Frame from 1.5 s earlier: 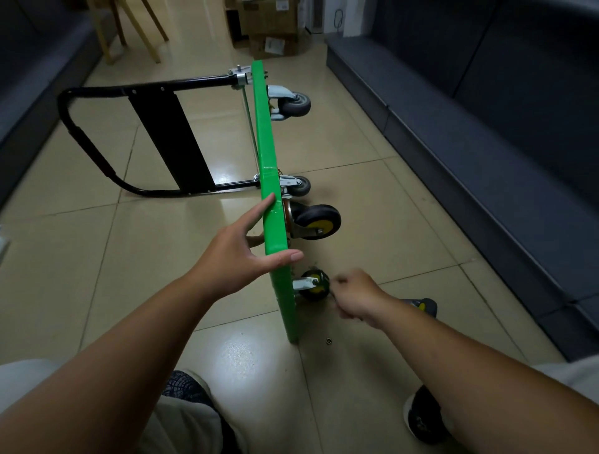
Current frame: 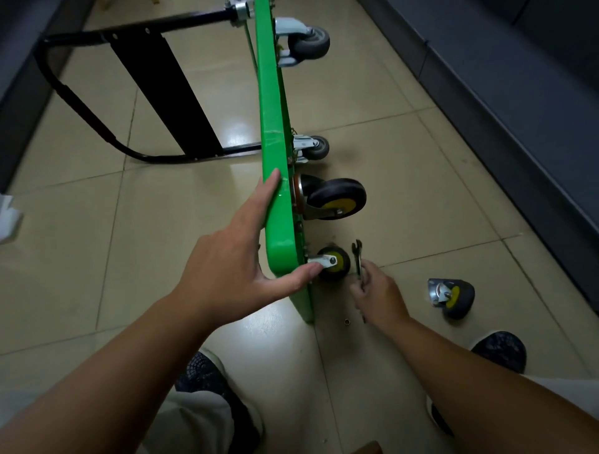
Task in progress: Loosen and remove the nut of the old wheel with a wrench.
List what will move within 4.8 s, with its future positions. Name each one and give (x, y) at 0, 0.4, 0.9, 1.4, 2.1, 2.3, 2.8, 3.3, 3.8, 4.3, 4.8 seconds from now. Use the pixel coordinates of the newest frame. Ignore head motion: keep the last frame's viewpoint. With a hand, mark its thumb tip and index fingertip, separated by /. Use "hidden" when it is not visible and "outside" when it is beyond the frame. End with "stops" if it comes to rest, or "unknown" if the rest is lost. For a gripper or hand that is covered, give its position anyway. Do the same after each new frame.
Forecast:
green platform cart with black handle: (279, 150) (284, 149) (297, 154) (298, 155) (284, 146) (269, 142) (250, 154) stops
silver open-end wrench: (360, 270) (371, 279) (388, 311) (388, 315) (397, 333) (397, 333) hidden hidden hidden hidden hidden
small metal nut: hidden hidden (291, 228) (291, 228) (291, 228) (291, 228) (262, 236) (265, 233) (266, 226) (267, 232) (266, 234)
left hand: (320, 274)/(279, 169) (320, 269)/(281, 173) (318, 266)/(277, 177) (317, 266)/(275, 178) (305, 272)/(274, 165) (285, 280)/(262, 173) (243, 286)/(231, 181) (243, 282)/(231, 179) (246, 284)/(232, 179) stops
right hand: (358, 284)/(352, 268) (378, 290)/(370, 291) (391, 322)/(387, 318) (400, 329)/(396, 329) (368, 239)/(374, 251) (306, 239)/(313, 253) (260, 242)/(262, 257) (262, 238)/(262, 243) (263, 233)/(261, 234) (266, 236)/(264, 241) (263, 243)/(262, 233)

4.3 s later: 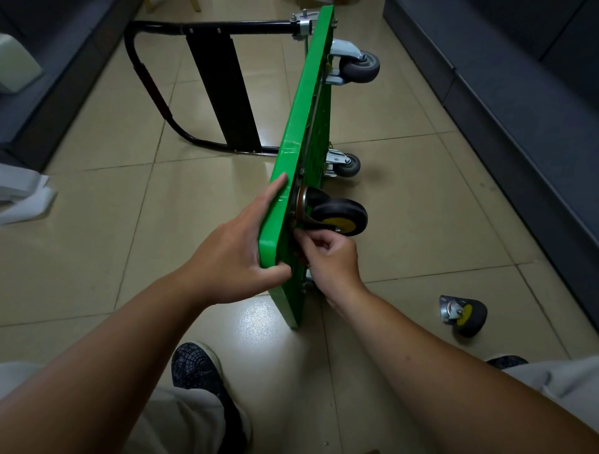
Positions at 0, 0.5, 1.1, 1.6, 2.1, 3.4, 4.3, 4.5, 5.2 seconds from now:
green platform cart with black handle: (302, 154) (302, 155) (302, 155) (302, 155) (302, 156) (300, 156) (300, 156) (299, 157) (296, 167)
small metal nut: (297, 230) (297, 232) (297, 226) (298, 233) (298, 229) (298, 233) (301, 238) (306, 246) (350, 330)
left hand: (287, 271)/(287, 175) (288, 270)/(286, 175) (289, 272)/(287, 176) (290, 272)/(286, 175) (290, 272)/(286, 176) (288, 269)/(285, 175) (289, 270)/(287, 175) (291, 271)/(286, 176) (290, 251)/(282, 179)
right hand: (299, 232)/(296, 237) (297, 238)/(297, 228) (299, 228)/(301, 235) (297, 242)/(300, 233) (299, 235)/(301, 230) (298, 239)/(301, 235) (299, 243)/(304, 236) (303, 255)/(308, 246) (346, 338)/(354, 334)

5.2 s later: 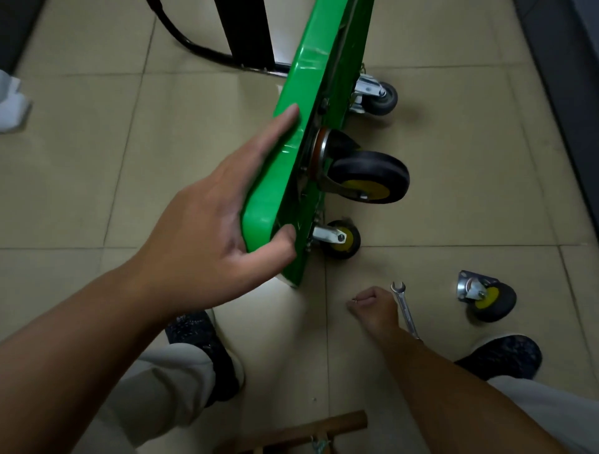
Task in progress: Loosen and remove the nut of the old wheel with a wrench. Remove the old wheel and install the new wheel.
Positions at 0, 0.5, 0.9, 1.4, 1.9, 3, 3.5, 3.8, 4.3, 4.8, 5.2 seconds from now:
green platform cart with black handle: (316, 94) (314, 94) (320, 98) (326, 102) (331, 100) (333, 47) (334, 55) (339, 89) (333, 97) (348, 93) (371, 113)
silver open-end wrench: (406, 314) (406, 314) (406, 314) (400, 305) (392, 304) outside (447, 51) (444, 31) outside outside outside
small metal nut: (355, 301) (365, 314) stops
left hand: (292, 234)/(291, 113) (290, 235)/(287, 116) (294, 234)/(291, 117) (296, 234)/(293, 118) (298, 233)/(290, 115) (291, 168)/(282, 113) (250, 203)/(267, 93) (232, 214)/(264, 107) (254, 125)/(251, 114) (220, 94)/(227, 82) (214, 78)/(225, 70)
right hand: (349, 305)/(358, 303) (363, 321)/(371, 316) (372, 310)/(382, 308) (404, 322)/(405, 315) (389, 323)/(390, 322) (473, 140)/(467, 133) (404, 115)/(397, 96) (396, 110)/(395, 97) (391, 72)/outside (355, 40)/outside (390, 65)/(396, 16)

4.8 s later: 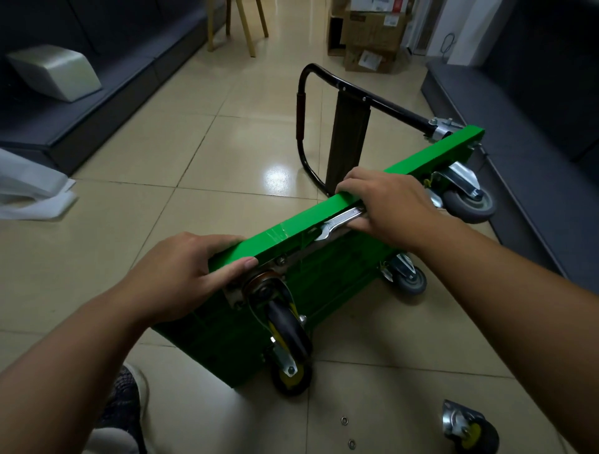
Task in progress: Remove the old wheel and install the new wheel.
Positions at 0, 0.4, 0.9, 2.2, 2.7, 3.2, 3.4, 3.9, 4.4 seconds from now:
green platform cart with black handle: (332, 255) (347, 271) (349, 271) (323, 264) (320, 270) (319, 270) (317, 270) (325, 268) (327, 266)
silver open-end wrench: (346, 218) (361, 236) (360, 235) (315, 249) (306, 246) (305, 244) (307, 244) (319, 235) (319, 234)
left hand: (250, 259)/(252, 239) (249, 252)/(252, 233) (248, 242)/(251, 220) (250, 225)/(250, 209) (249, 224)/(250, 207) (251, 221)/(252, 203) (251, 220)/(251, 202) (256, 220)/(253, 206) (250, 220)/(252, 201)
right hand: (339, 220)/(337, 187) (361, 237)/(364, 211) (364, 238)/(365, 210) (319, 256)/(324, 256) (311, 245)/(327, 249) (305, 245)/(340, 249) (307, 250)/(345, 261) (305, 238)/(353, 234) (313, 234)/(356, 231)

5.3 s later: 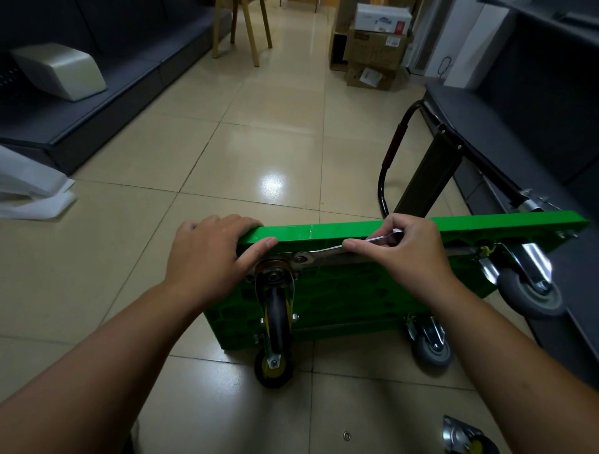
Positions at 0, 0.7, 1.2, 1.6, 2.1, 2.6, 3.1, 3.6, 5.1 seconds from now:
green platform cart with black handle: (360, 281) (361, 282) (358, 282) (353, 282) (353, 282) (348, 285) (359, 278) (355, 289) (385, 277)
silver open-end wrench: (344, 248) (348, 247) (348, 246) (346, 246) (341, 238) (333, 235) (237, 221) (362, 258) (316, 211)
left hand: (272, 238)/(261, 225) (274, 238)/(262, 227) (273, 238)/(262, 225) (274, 237)/(264, 226) (274, 237)/(264, 227) (277, 237)/(264, 226) (244, 240)/(238, 249) (268, 241)/(266, 224) (271, 239)/(269, 225)
right hand: (346, 243)/(374, 246) (375, 223)/(372, 241) (377, 223)/(370, 238) (377, 221)/(369, 237) (366, 207)/(361, 224) (355, 198)/(354, 211) (239, 239)/(242, 227) (400, 245)/(395, 250) (303, 203)/(309, 209)

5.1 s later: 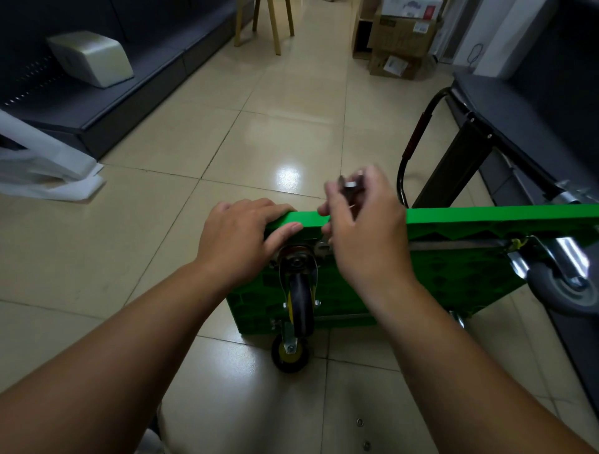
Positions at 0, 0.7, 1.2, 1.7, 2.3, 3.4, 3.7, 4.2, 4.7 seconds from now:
green platform cart with black handle: (412, 262) (381, 283) (385, 281) (386, 263) (386, 257) (383, 261) (391, 253) (380, 259) (372, 273)
silver open-end wrench: (346, 192) (372, 248) (371, 251) (344, 269) (343, 261) (364, 272) (347, 264) (338, 258) (342, 244)
right hand: (333, 184)/(339, 190) (399, 261)/(384, 246) (383, 263)/(387, 252) (350, 279)/(348, 283) (348, 267)/(348, 270) (371, 277)/(373, 276) (353, 269)/(355, 270) (340, 266)/(339, 275) (339, 234)/(368, 233)

